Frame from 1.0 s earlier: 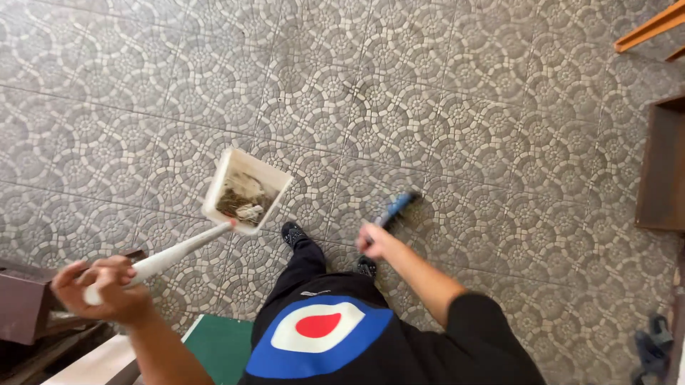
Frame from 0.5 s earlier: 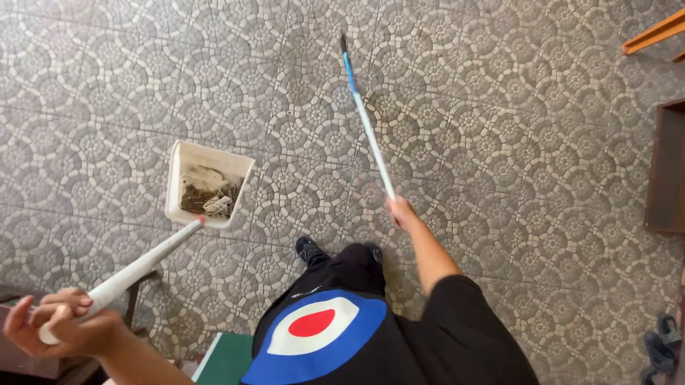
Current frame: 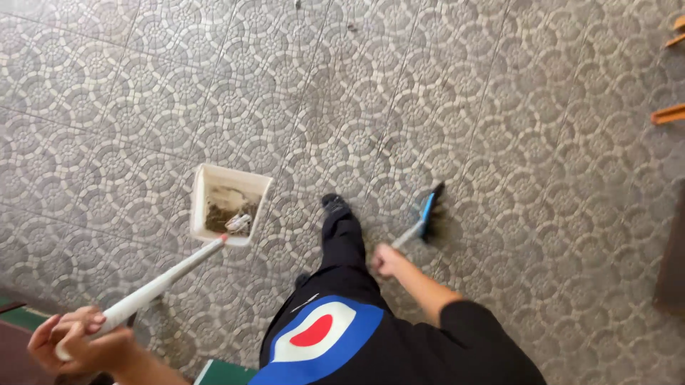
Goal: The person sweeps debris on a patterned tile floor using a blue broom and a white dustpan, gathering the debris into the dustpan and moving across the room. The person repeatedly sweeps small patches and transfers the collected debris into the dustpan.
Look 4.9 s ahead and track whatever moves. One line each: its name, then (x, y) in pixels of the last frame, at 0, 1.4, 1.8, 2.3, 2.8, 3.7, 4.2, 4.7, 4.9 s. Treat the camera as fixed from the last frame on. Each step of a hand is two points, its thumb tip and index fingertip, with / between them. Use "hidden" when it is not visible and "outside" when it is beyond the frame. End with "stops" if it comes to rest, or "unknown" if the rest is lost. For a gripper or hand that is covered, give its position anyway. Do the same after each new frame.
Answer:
white long-handled dustpan: (230, 205) outside outside outside (211, 323) (156, 258) (100, 291) (29, 334) outside
blue broom with white handle: (430, 212) (332, 384) (300, 205) (245, 303) (275, 278) (218, 259) (218, 224) (190, 102) (74, 234)
left hand: (76, 325)/(55, 324) outside outside outside outside outside outside outside outside
right hand: (376, 251)/(381, 248) (353, 303)/(356, 300) (386, 191)/(391, 183) (366, 250)/(360, 248) (357, 225)/(360, 223) (323, 188)/(313, 191) (320, 184)/(320, 179) (258, 174)/(259, 179) (224, 190)/(223, 193)

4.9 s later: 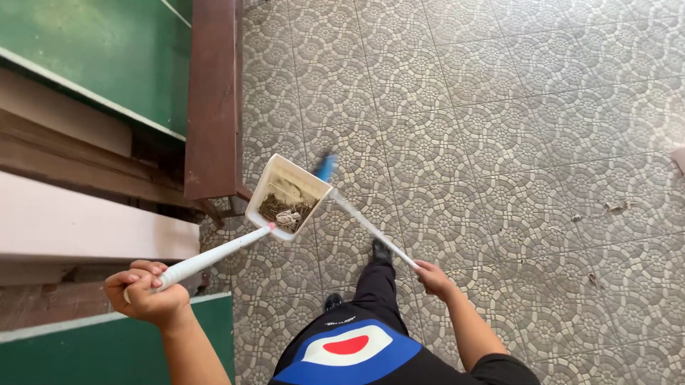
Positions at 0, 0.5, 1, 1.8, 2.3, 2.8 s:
white long-handled dustpan: (288, 198) (342, 136) (390, 86) (311, 186) (266, 211) (254, 156)
blue broom with white handle: (325, 171) (360, 192) (569, 206) (281, 241) (529, 303) (308, 144)
left hand: (153, 283)/(142, 286) (226, 168)/(217, 166) (270, 96)/(261, 93) (131, 245)/(121, 247) (89, 286)/(84, 287) (118, 208)/(110, 210)
right hand: (413, 268)/(407, 264) (432, 258)/(435, 261) (495, 244)/(493, 255) (356, 259)/(351, 255) (521, 371)/outside (376, 251)/(379, 254)

